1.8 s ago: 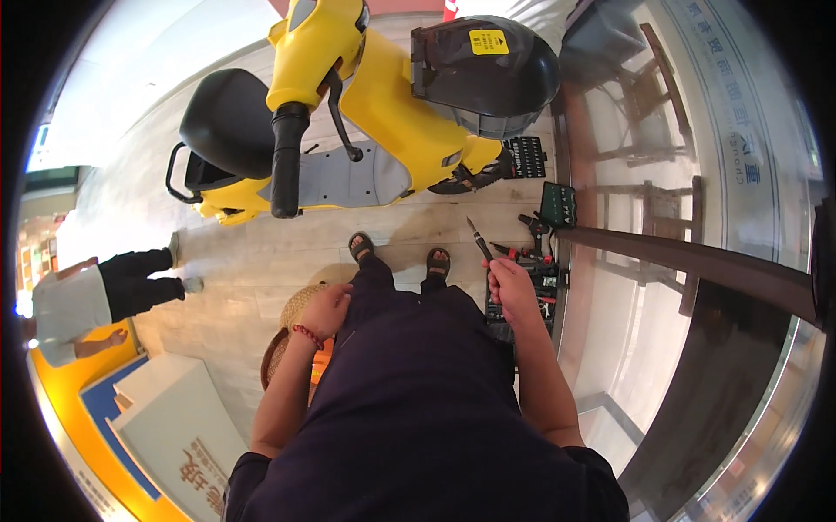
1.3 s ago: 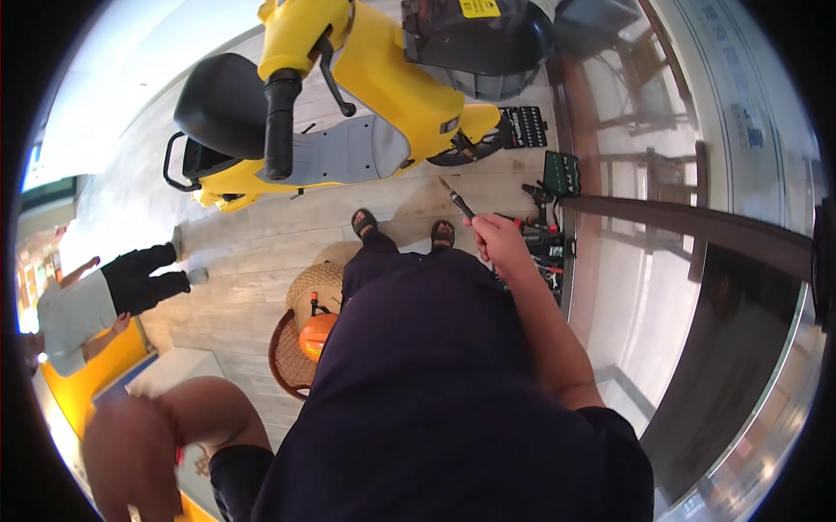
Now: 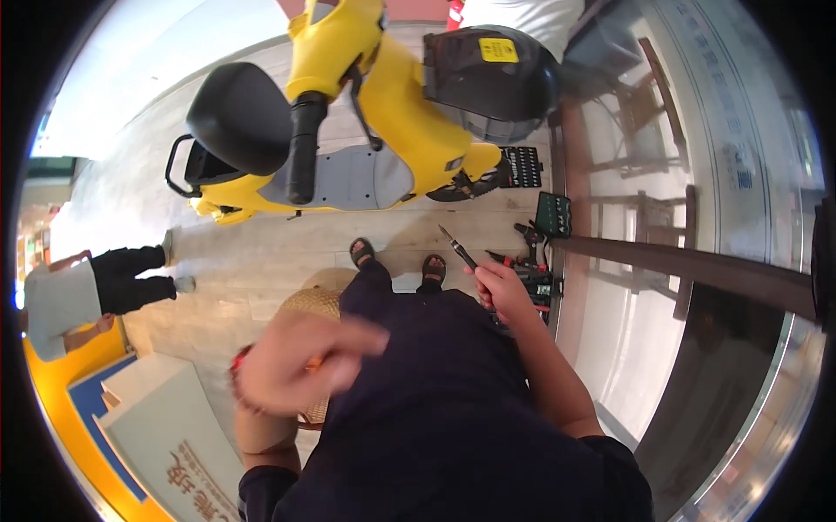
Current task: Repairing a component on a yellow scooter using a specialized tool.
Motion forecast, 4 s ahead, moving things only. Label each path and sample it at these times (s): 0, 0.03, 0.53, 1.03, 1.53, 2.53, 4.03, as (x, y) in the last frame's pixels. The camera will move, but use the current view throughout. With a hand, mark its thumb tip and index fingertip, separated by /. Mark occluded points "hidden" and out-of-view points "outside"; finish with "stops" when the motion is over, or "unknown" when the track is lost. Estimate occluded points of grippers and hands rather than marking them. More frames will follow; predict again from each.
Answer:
black-handled screwdriver: (468, 260) (461, 259) (390, 268) hidden hidden hidden hidden
left hand: (351, 363)/(370, 347) (356, 335)/(374, 322) (359, 233)/(376, 238) (442, 164)/(440, 157) (469, 114)/(443, 112) (478, 109)/(449, 106) (445, 149)/(433, 142)
right hand: (477, 269)/(464, 270) (474, 270)/(461, 272) (404, 278)/(395, 277) (596, 115)/(587, 125) (563, 66)/(549, 74) unknown

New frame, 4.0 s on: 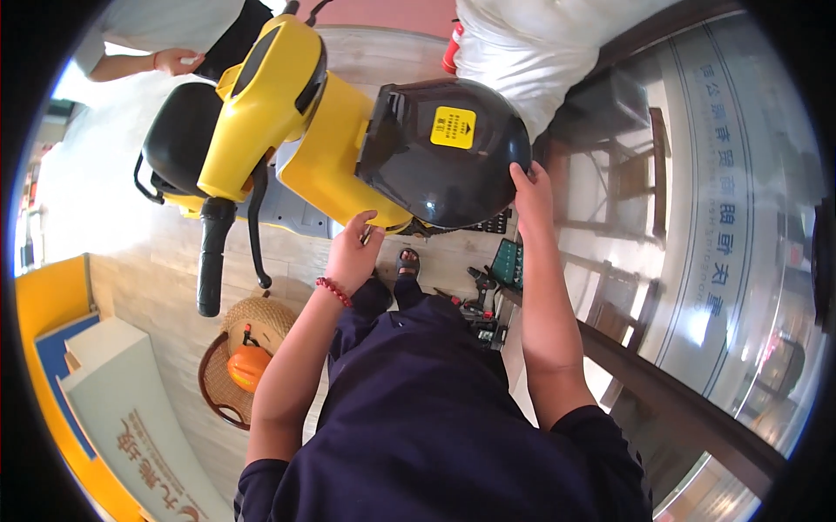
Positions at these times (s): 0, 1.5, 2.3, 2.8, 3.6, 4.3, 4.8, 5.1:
black-handled screwdriver: hidden (381, 216) (274, 151) (431, 266) (464, 258) (443, 241) (471, 133) (440, 132)
dark basket lid with yellow sticker: (447, 150) (461, 147) (355, 89) (351, 117) stops
left hand: (381, 232)/(375, 216) (438, 232)/(452, 214) (294, 154)/(268, 144) (398, 227)/(422, 221) (433, 233)/(457, 229) (419, 215)/(449, 218) (408, 205)/(415, 195) (395, 204)/(375, 205)
right hand: (515, 165)/(517, 165) (521, 158)/(512, 151) (505, 165)/(511, 147) (484, 252)/(468, 240) (488, 267)/(477, 271) (473, 256)/(469, 263) (492, 141)/(489, 150) (445, 134)/(449, 145)

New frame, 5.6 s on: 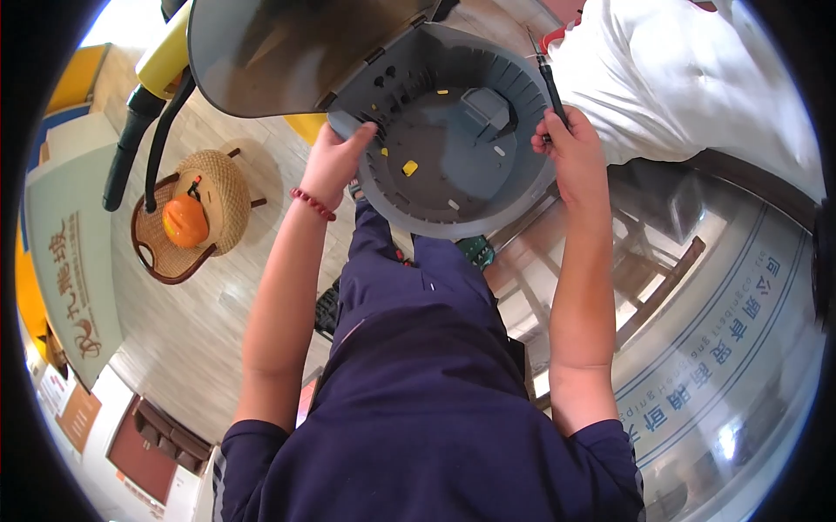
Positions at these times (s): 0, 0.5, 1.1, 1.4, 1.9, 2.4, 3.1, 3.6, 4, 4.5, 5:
black-handled screwdriver: (551, 89) (512, 116) (451, 112) (439, 112) (435, 109) (443, 108) (430, 107) (439, 115) (435, 113) stops
left hand: (366, 127)/(358, 121) (370, 136)/(368, 126) (373, 131)/(369, 128) (377, 129)/(369, 131) (377, 129)/(372, 130) (376, 127)/(372, 129) (417, 94)/(417, 107) (423, 91)/(428, 99) (427, 92)/(430, 99) (426, 92)/(427, 98) (425, 88)/(423, 94)
right hand: (549, 112)/(539, 113) (519, 139)/(515, 146) (451, 120)/(455, 136) (444, 120)/(447, 138) (441, 119)/(443, 135) (439, 116)/(444, 121) (438, 124)/(445, 120) (442, 122)/(452, 118) (445, 117)/(443, 118) (444, 127)/(442, 127) (462, 101)/(433, 121)

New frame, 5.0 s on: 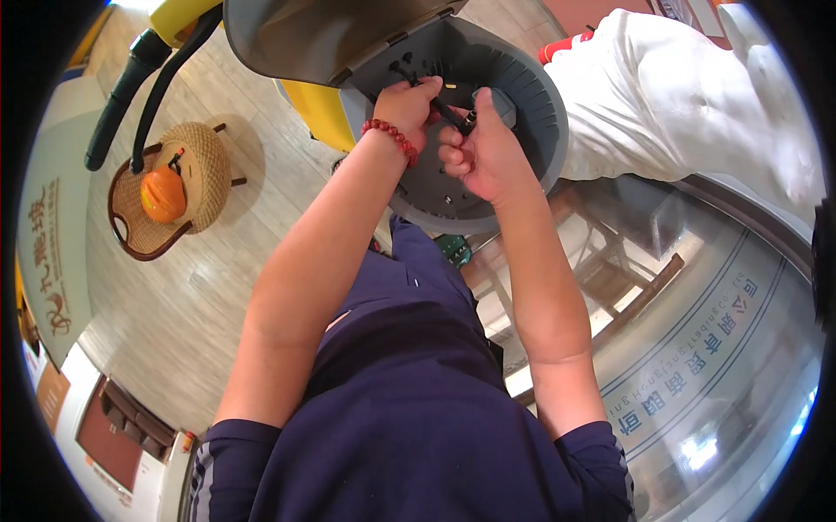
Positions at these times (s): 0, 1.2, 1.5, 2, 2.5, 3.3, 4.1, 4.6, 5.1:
black-handled screwdriver: (440, 107) (444, 105) (438, 108) (446, 103) (448, 103) (451, 102) (477, 117) (467, 134) (466, 104)
left hand: (438, 78)/(435, 85) (439, 75)/(438, 83) (436, 77)/(436, 86) (436, 75)/(437, 83) (436, 72)/(436, 79) (439, 75)/(441, 86) (465, 103)/(471, 99) (423, 96)/(440, 92) (454, 84)/(457, 85)
right hand: (477, 96)/(442, 113) (445, 121)/(444, 125) (449, 118)/(445, 117) (462, 109)/(450, 109) (457, 106)/(469, 83) (464, 115)/(454, 116) (506, 144)/(483, 140) (506, 158)/(483, 162) (479, 115)/(465, 120)

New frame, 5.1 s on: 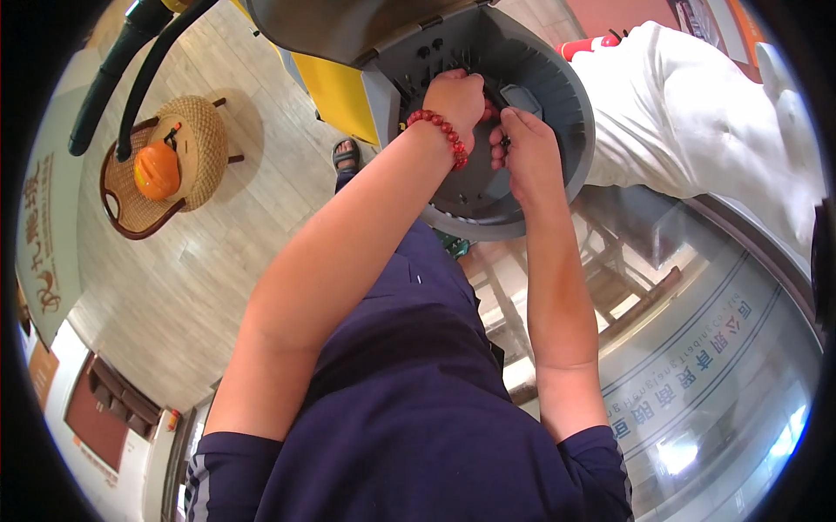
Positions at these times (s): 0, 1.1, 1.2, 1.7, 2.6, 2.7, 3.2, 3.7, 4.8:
left hand: (482, 77)/(484, 78) (483, 68)/(483, 69) (483, 65)/(483, 67) (481, 60)/(482, 66) stops
right hand: (506, 113)/(490, 116) (515, 102)/(504, 109) (514, 101)/(503, 104) (518, 88)/(500, 97) (493, 96)/(494, 93) (502, 96)/(487, 99) (505, 98)/(488, 105) (514, 90)/(502, 94) (510, 104)/(498, 109)

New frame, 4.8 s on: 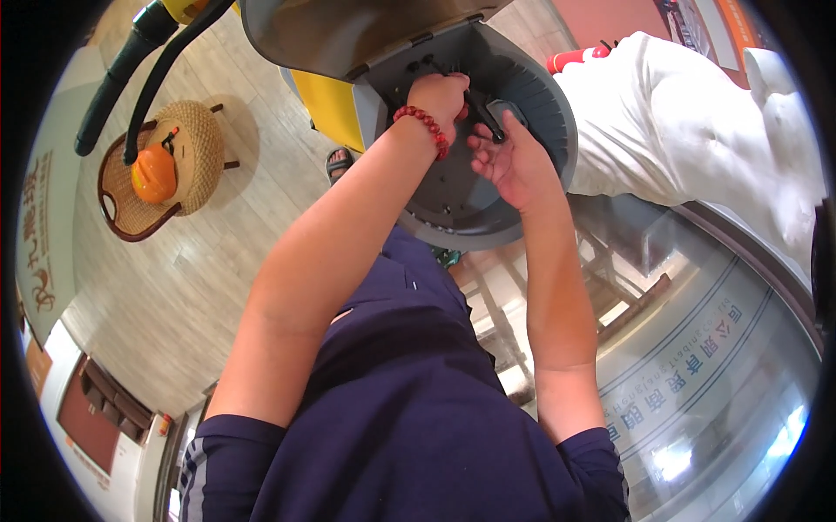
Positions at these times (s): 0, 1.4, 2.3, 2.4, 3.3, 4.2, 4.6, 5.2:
right hand: (498, 116)/(486, 120) (490, 112)/(481, 119) (490, 113)/(480, 110) (489, 114)/(480, 110) (509, 103)/(491, 115) (496, 122)/(492, 122) (494, 124)/(480, 129) (489, 120)/(490, 119)

